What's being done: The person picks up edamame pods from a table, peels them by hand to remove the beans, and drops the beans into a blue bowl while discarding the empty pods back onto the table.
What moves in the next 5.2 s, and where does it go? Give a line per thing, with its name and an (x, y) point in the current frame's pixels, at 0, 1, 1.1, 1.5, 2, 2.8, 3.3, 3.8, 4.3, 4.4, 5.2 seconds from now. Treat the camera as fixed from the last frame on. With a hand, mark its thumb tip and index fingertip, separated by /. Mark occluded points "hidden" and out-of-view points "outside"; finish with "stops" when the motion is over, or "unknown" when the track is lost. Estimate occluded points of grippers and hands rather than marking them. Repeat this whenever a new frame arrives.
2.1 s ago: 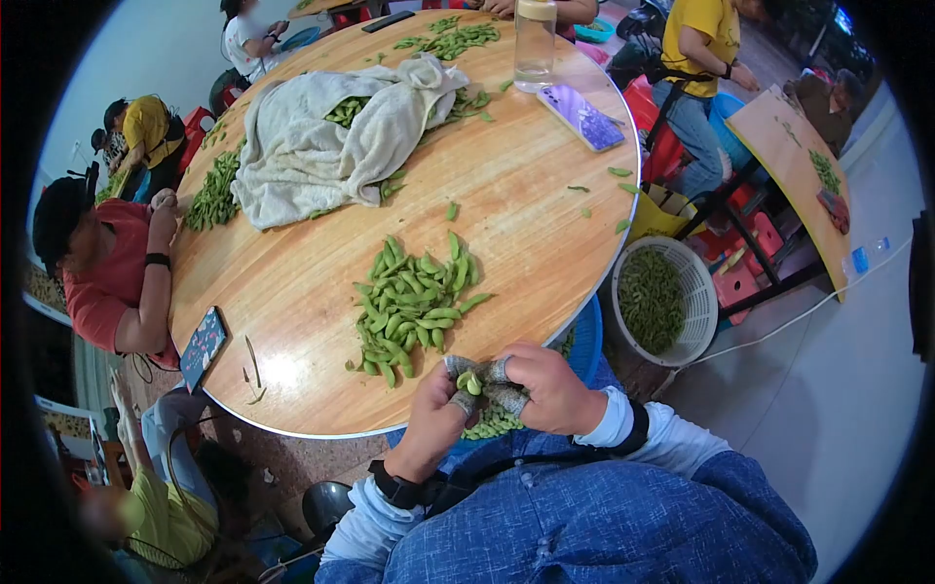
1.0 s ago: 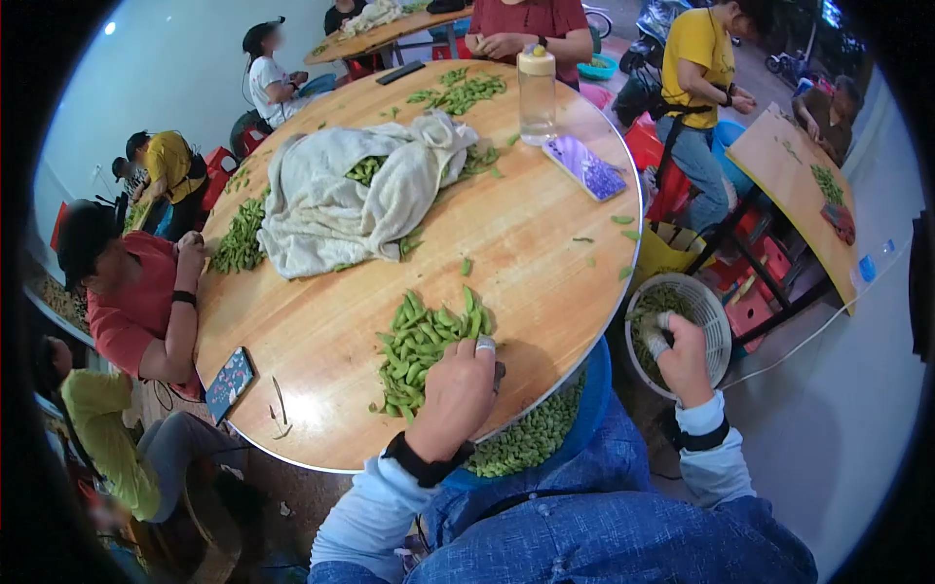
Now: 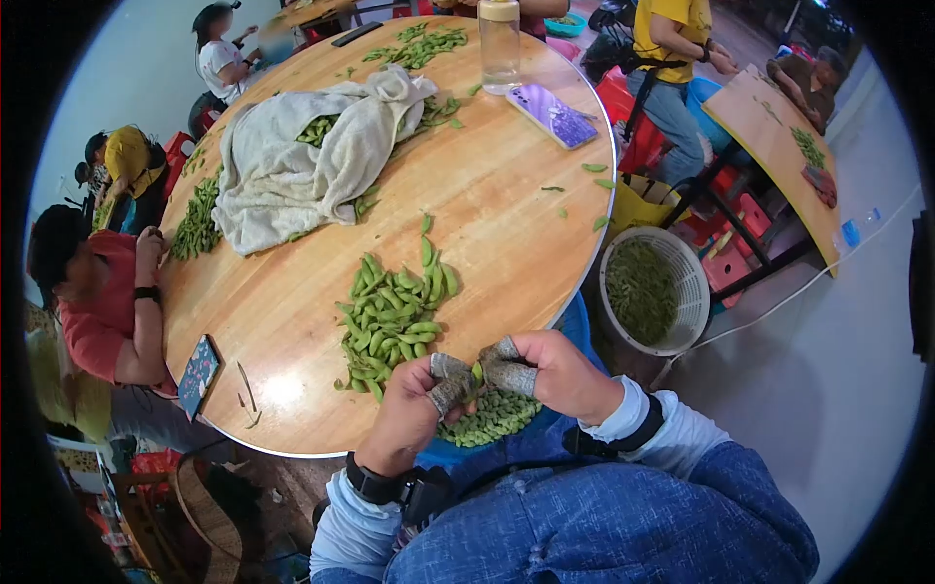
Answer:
left hand: (471, 381)/(474, 380) (481, 394)/(472, 386) (477, 392)/(471, 391) (478, 398)/(471, 394) (470, 403)/(475, 410) (444, 365)/(437, 338) (400, 393)/(410, 366) (426, 401)/(423, 383) (436, 364)/(437, 353) (439, 357)/(442, 345) (431, 380)/(423, 364)
right hand: (491, 380)/(481, 377) (490, 384)/(477, 382) (489, 384)/(473, 379) (482, 388)/(473, 382) (488, 399)/(480, 395) (615, 310)/(615, 299) (456, 341)/(463, 329) (459, 354)/(451, 342) (454, 363)/(459, 350) (454, 367)/(458, 353) (460, 381)/(453, 370)

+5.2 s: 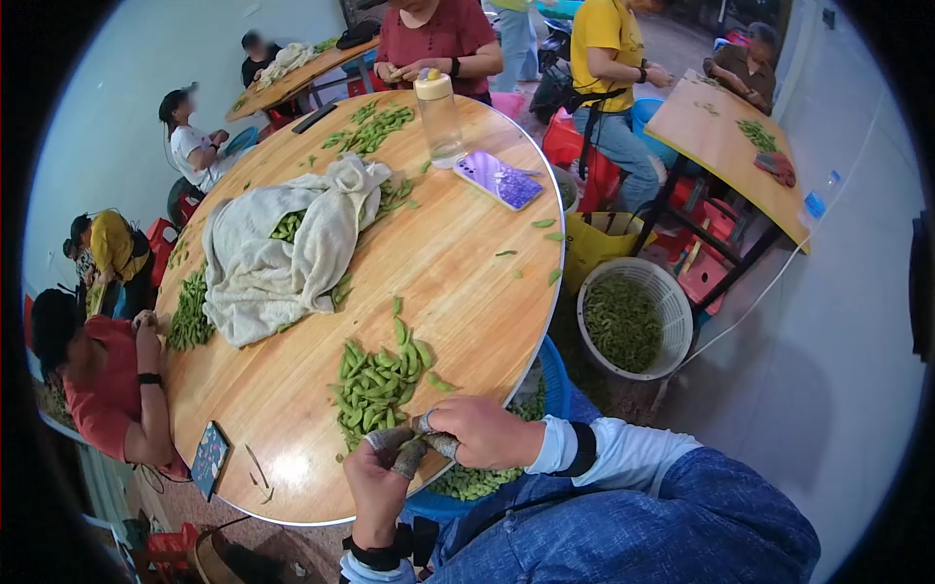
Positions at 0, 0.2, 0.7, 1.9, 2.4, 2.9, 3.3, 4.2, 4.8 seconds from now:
green edamame pod: (413, 434) (407, 438) (431, 449) (448, 448) (446, 440) (435, 447) (441, 453) (443, 449) (454, 451)
left hand: (416, 443)/(408, 430) (409, 444)/(405, 429) (444, 469)/(415, 410) (450, 470)/(451, 458) (449, 458)/(438, 452) (416, 442)/(438, 453) (430, 453)/(441, 461) (445, 459)/(449, 455) (463, 464)/(463, 457)
right hand: (442, 441)/(435, 432) (438, 450)/(426, 440) (446, 455)/(427, 444) (462, 450)/(455, 454) (458, 444)/(455, 446) (449, 449)/(437, 446) (451, 457)/(444, 454) (465, 451)/(457, 446) (483, 453)/(472, 454)

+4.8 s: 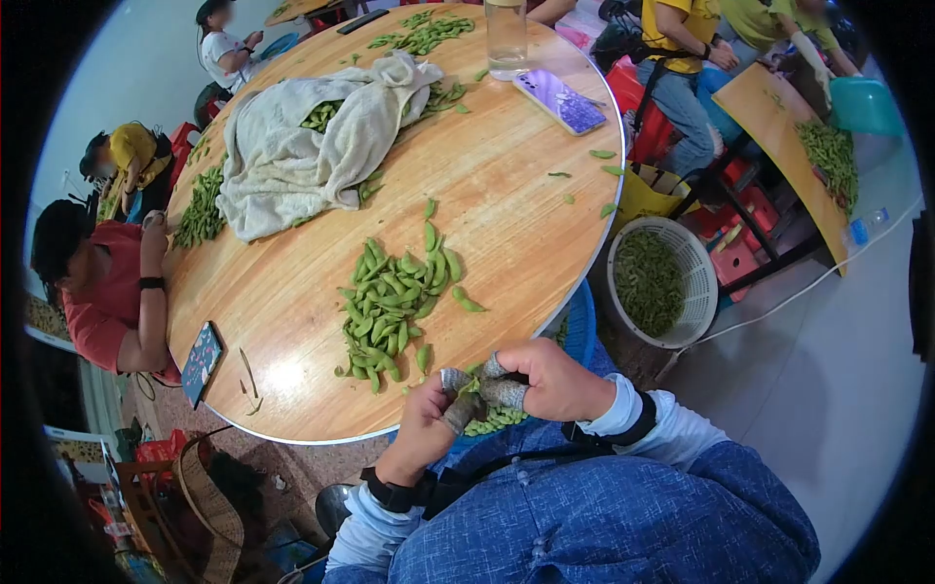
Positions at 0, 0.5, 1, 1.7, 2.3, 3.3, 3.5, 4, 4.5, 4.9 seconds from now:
green edamame pod: (422, 358) (440, 359) (457, 361) (461, 374) (463, 369) (463, 372) (465, 370) (468, 370) (475, 371) (472, 376)
left hand: (479, 398)/(480, 390) (430, 359)/(410, 348) (451, 360)/(448, 345) (453, 379)/(444, 352) (453, 381)/(439, 361) (457, 381)/(439, 361) (456, 383)/(440, 361) (462, 382)/(444, 362) (472, 393)/(456, 367) (467, 406)/(457, 378)
right hand: (505, 390)/(492, 388) (590, 321)/(583, 303) (479, 373)/(471, 360) (478, 382)/(463, 378) (476, 380)/(461, 372) (481, 382)/(466, 374) (484, 384)/(469, 377) (487, 381)/(471, 374) (483, 377)/(472, 370) (479, 384)/(466, 376)

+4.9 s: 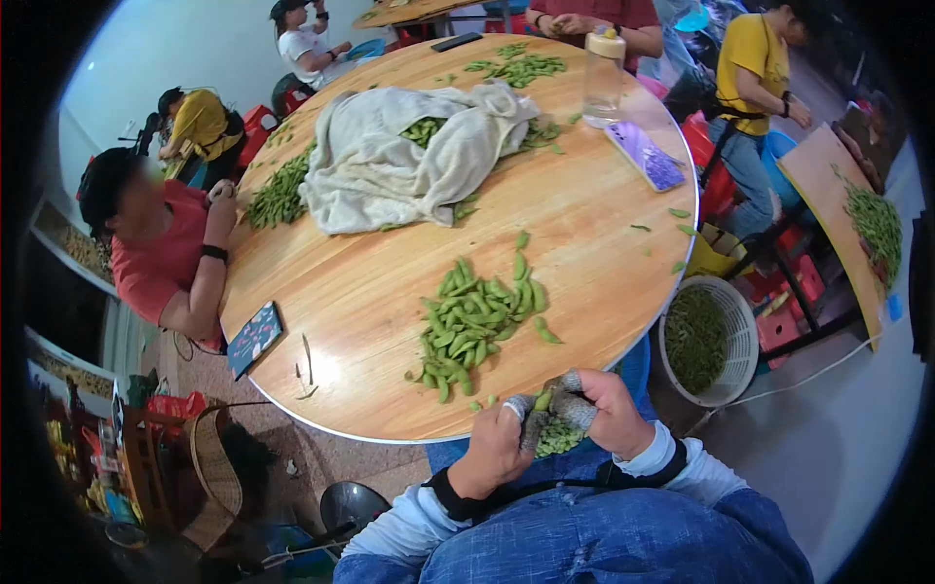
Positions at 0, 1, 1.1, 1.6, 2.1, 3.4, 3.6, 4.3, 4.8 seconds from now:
left hand: (532, 427)/(531, 399) (522, 423)/(526, 413) (529, 421)/(532, 411) (544, 415)/(542, 401) (541, 413)/(540, 393) (540, 395)/(536, 382) stops
right hand: (554, 407)/(544, 398) (553, 427)/(552, 416) (558, 426)/(556, 415) (564, 413)/(553, 404) (563, 422)/(563, 409) (675, 369)/(674, 355) (613, 402)/(609, 380) (566, 407)/(553, 399) (563, 404)/(554, 399)

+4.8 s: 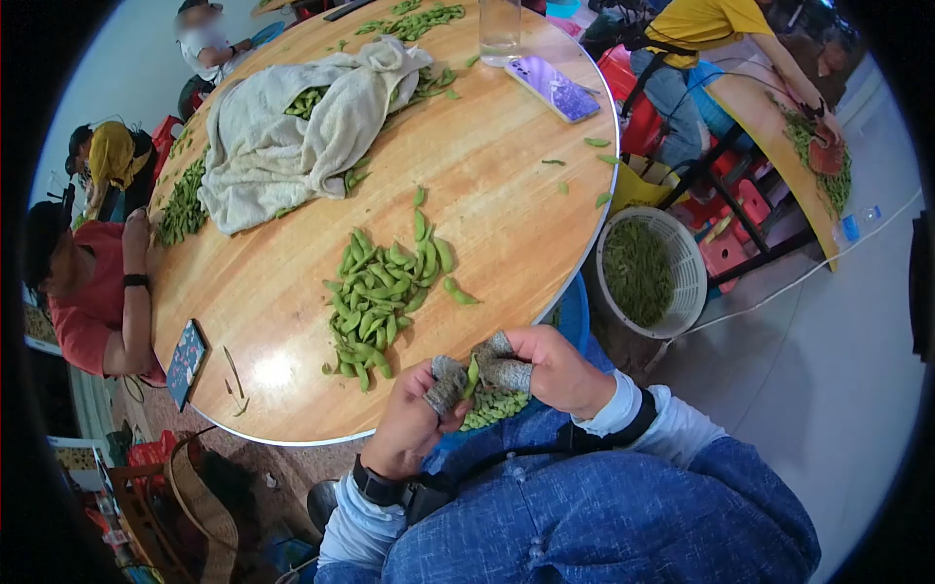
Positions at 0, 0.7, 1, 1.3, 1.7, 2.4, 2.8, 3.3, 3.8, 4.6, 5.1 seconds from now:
curved green edamame pod: (459, 292) (459, 292) (459, 292) (459, 292) (459, 292) (468, 296) (474, 343) (464, 362) (469, 368) (478, 368) (480, 372)
left hand: (463, 375)/(465, 376) (472, 388)/(467, 383) (444, 374)/(458, 383) (463, 381)/(465, 386) (464, 392)/(473, 378) (454, 302)/(454, 297) (478, 361)/(472, 345) (457, 379)/(462, 373) (468, 386)/(468, 382) (474, 387)/(474, 386) (477, 390)/(479, 388)
right hand: (487, 375)/(475, 372) (485, 375)/(471, 373) (477, 378)/(467, 375) (496, 378)/(487, 376) (496, 388)/(490, 377) (578, 322)/(573, 299) (493, 348)/(479, 337) (489, 361)/(476, 350) (485, 377)/(467, 372) (493, 377)/(477, 373) (495, 378)/(483, 377)

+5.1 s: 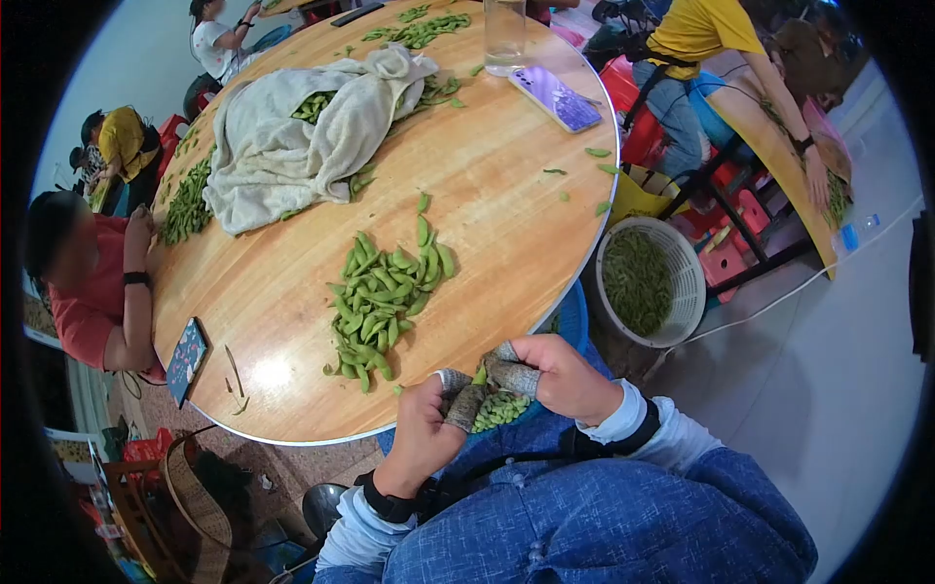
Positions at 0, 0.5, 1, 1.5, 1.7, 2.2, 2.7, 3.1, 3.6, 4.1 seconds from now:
curved green edamame pod: (479, 375) (477, 379) (473, 377) (462, 380) (478, 369) (473, 370) (468, 369) (461, 371) (465, 366) (454, 390)
left hand: (476, 392)/(478, 391) (483, 391)/(468, 379) (462, 391)/(463, 372) (455, 384)/(465, 366) (428, 382)/(437, 366) (466, 398)/(461, 379) (470, 395)/(465, 388) (451, 374)/(469, 381) (457, 380)/(463, 389) (458, 396)/(463, 384)
right hand: (494, 380)/(483, 379) (493, 377)/(478, 370) (493, 381)/(479, 376) (487, 384)/(491, 376) (495, 356)/(484, 354) (485, 375)/(467, 367) (479, 382)/(460, 372) (477, 384)/(466, 372) (471, 384)/(460, 369) (479, 398)/(460, 383)

